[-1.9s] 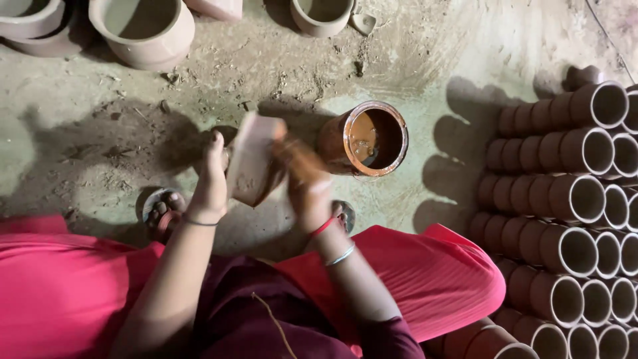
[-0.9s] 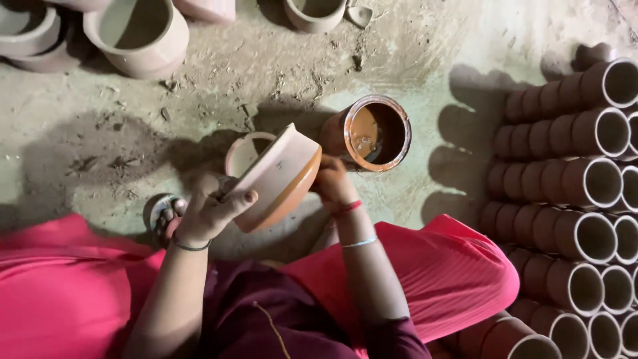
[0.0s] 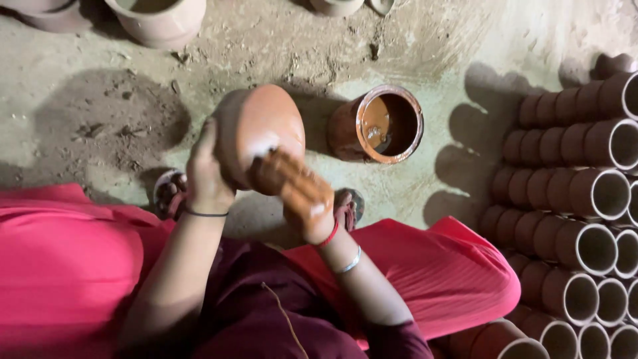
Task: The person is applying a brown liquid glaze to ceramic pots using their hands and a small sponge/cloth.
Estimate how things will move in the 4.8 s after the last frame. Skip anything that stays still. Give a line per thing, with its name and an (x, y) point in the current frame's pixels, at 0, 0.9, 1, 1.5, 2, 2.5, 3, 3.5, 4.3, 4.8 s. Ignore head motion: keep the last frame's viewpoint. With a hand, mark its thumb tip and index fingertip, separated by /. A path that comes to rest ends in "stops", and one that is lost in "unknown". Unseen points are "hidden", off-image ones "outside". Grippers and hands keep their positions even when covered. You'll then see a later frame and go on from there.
clay pot with embossed mark: (260, 136) (275, 144) (273, 149) (272, 150) (265, 154) (265, 157) (268, 141) (273, 148) (261, 142) (242, 133)
glaze-soaked brown sponge: (265, 170) (293, 174) (306, 165) (377, 146) (393, 133) (404, 124) (288, 169) (305, 178) (305, 179) (294, 163)
left hand: (208, 120)/(235, 106) (218, 135)/(240, 119) (220, 136)/(240, 118) (217, 136)/(249, 120) (233, 135)/(258, 117) (237, 133)/(249, 116) (244, 134)/(255, 116) (247, 148)/(283, 150) (196, 136)/(255, 110) (250, 162)/(252, 125)
right hand: (286, 185)/(273, 167) (305, 178)/(294, 160) (313, 171)/(301, 154) (390, 148)/(387, 138) (386, 134)/(389, 129) (407, 120)/(403, 116) (301, 179)/(284, 163) (309, 186)/(300, 172) (309, 185)/(297, 173) (294, 168)/(284, 157)

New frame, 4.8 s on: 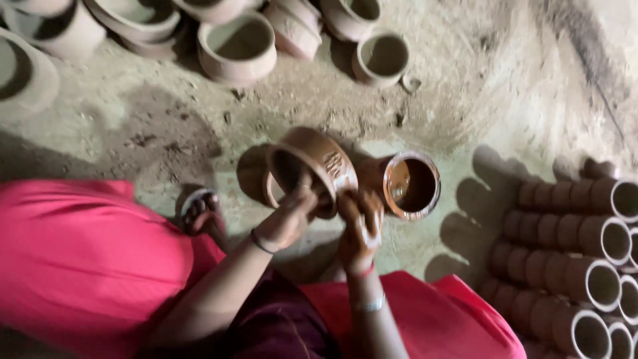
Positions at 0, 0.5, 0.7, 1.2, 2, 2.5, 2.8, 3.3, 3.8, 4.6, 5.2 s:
clay pot with embossed mark: (310, 170) (314, 182) (311, 174) (313, 174) (307, 186) (301, 190) stops
glaze-soaked brown sponge: (349, 203) (353, 187) (345, 210) (344, 223) (324, 216) (332, 221) hidden hidden hidden hidden hidden
left hand: (309, 195)/(310, 165) (332, 224)/(338, 182) (260, 164)/(301, 143) (261, 173)/(294, 147) (270, 168)/(300, 164) (302, 167)/(309, 165) (357, 179)/(350, 158) (355, 232)/(391, 206) (356, 229)/(385, 212) (357, 231)/(387, 207) (379, 250)/(392, 241)
right hand: (346, 207)/(342, 196) (351, 192)/(353, 178) (349, 213)/(342, 201) (345, 221)/(341, 210) (328, 224)/(327, 207) (337, 216)/(339, 209) (337, 222)/(334, 207) (350, 166)/(339, 149) (328, 177)/(314, 158) (317, 172)/(325, 155) (347, 219)/(335, 211)

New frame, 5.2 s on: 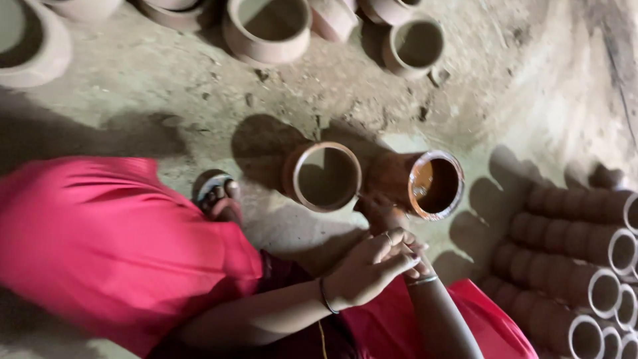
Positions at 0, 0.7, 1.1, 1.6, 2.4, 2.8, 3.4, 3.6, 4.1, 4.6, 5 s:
clay pot with embossed mark: (324, 177) (362, 193) (425, 185) outside outside outside outside hidden hidden hidden hidden
small round clay pot: (414, 48) (414, 48) (414, 48) (414, 48) (414, 48) (414, 48) (414, 48) (414, 48) (414, 48) (462, 94) (443, 120)
glaze-soaked brown sponge: hidden (355, 235) (402, 231) outside outside outside (453, 219) (443, 212) (492, 225) (482, 210) (482, 212)
left hand: (412, 257)/(423, 249) (433, 330)/(429, 297) (443, 337)/(424, 313) (430, 310)/(414, 289) (404, 297)/(391, 276) (408, 299)/(395, 278) (387, 253)/(380, 230) (376, 246)/(371, 225) (390, 142)/(387, 126) (408, 122)/(415, 104) (405, 129)/(404, 126)
right hand: (366, 218)/(355, 209) (362, 216)/(353, 220) (411, 212)/(405, 221) outside outside outside (453, 223)/(462, 215) (458, 221)/(459, 215) (487, 236)/(485, 216) (474, 222)/(475, 211) (468, 227)/(468, 209)

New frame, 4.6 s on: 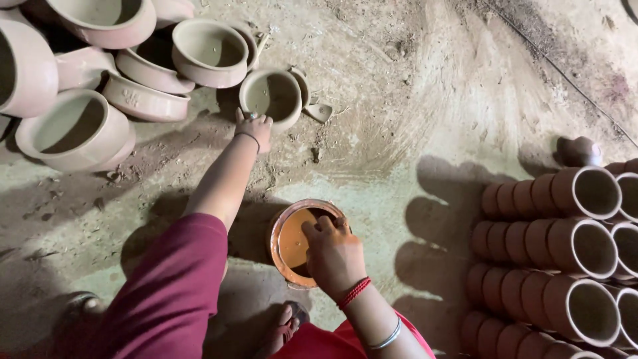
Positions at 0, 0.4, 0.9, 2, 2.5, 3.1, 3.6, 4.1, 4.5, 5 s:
small round clay pot: (270, 99) (248, 138) outside (64, 270) (130, 263) (185, 236) (161, 240) (161, 240) (178, 239) (169, 271)
glaze-soaked brown sponge: (321, 229) (321, 232) (307, 240) (216, 269) outside (284, 308) (302, 292) (303, 287) (301, 286) (268, 241)
left hand: (266, 140)/(270, 118) (256, 151)/(257, 148) outside/(12, 225) (52, 266)/(76, 239) (98, 250)/(122, 232) (145, 231)/(165, 225) (147, 242)/(123, 228) (229, 265)/(236, 246) (149, 217)/(156, 234) (166, 234)/(164, 237)
right hand: (314, 248)/(311, 234) (308, 258)/(302, 235) (304, 256)/(302, 245) (215, 272)/(202, 245) outside/(290, 358) (276, 326)/(305, 292) (299, 308)/(318, 262) (301, 306)/(321, 256) (289, 312)/(313, 251) (262, 250)/(264, 217)

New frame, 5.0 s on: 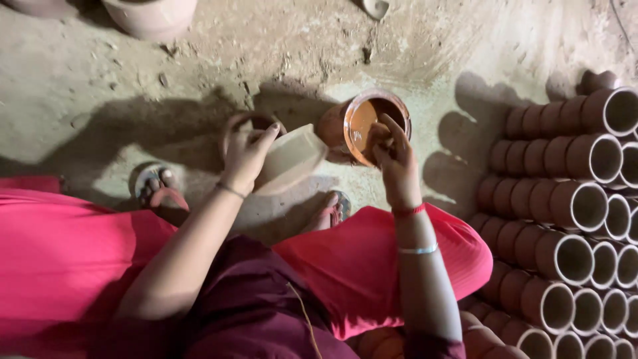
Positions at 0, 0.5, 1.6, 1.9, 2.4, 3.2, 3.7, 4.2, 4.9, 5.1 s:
small round clay pot: (287, 160) (260, 147) (251, 137) (266, 153) (270, 166) (291, 156) (267, 165) (255, 162) (266, 169) (273, 172)
glaze-soaked brown sponge: (381, 140) (293, 157) (289, 170) (317, 134) (320, 151) (326, 177) (302, 151) (263, 177) (303, 145) (298, 140)
left hand: (277, 129)/(266, 135) (222, 122)/(240, 125) (196, 133)/(213, 114) (242, 145)/(249, 161) (229, 162)/(229, 177) (237, 162)/(254, 160) (224, 125)/(255, 124) (232, 126)/(257, 135) (240, 161)/(233, 176) (242, 143)/(255, 179)
right hand: (376, 147)/(379, 118) (310, 167)/(307, 147) (293, 180)/(281, 160) (325, 147)/(313, 116) (320, 163)/(315, 136) (316, 171)/(311, 152) (317, 169)/(300, 144) (282, 186)/(267, 169) (312, 163)/(304, 151) (309, 148)/(296, 132)

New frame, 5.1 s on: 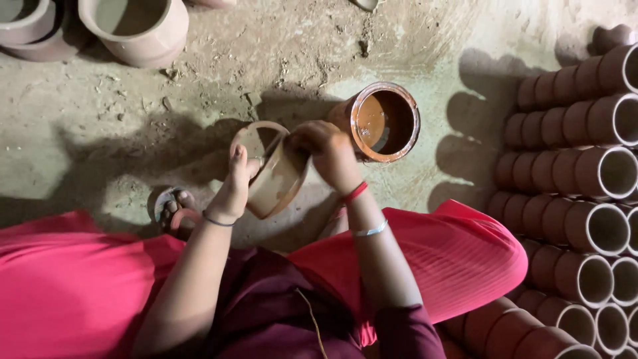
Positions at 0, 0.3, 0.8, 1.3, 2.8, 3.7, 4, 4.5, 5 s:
small round clay pot: (278, 177) (270, 149) (253, 142) (259, 147) (263, 134) (267, 162) (273, 162) (272, 153) (272, 153)
glaze-soaked brown sponge: (298, 143) (290, 197) (292, 182) (301, 164) (291, 139) (309, 178) (319, 174) hidden hidden
left hand: (244, 152)/(261, 185) (184, 142)/(262, 123) (158, 156)/(234, 112) (190, 160)/(250, 122) (280, 167)/(281, 130) (230, 138)/(255, 130) (247, 134)/(268, 129) (231, 130)/(302, 109) (328, 242)/(341, 199)
right hand: (310, 148)/(295, 134) (294, 218)/(277, 199) (294, 193)/(300, 175) (304, 170)/(290, 157) (292, 148)/(282, 125) (299, 183)/(305, 175) (311, 173)/(315, 163) (328, 158)/(321, 144) (265, 119)/(250, 105)

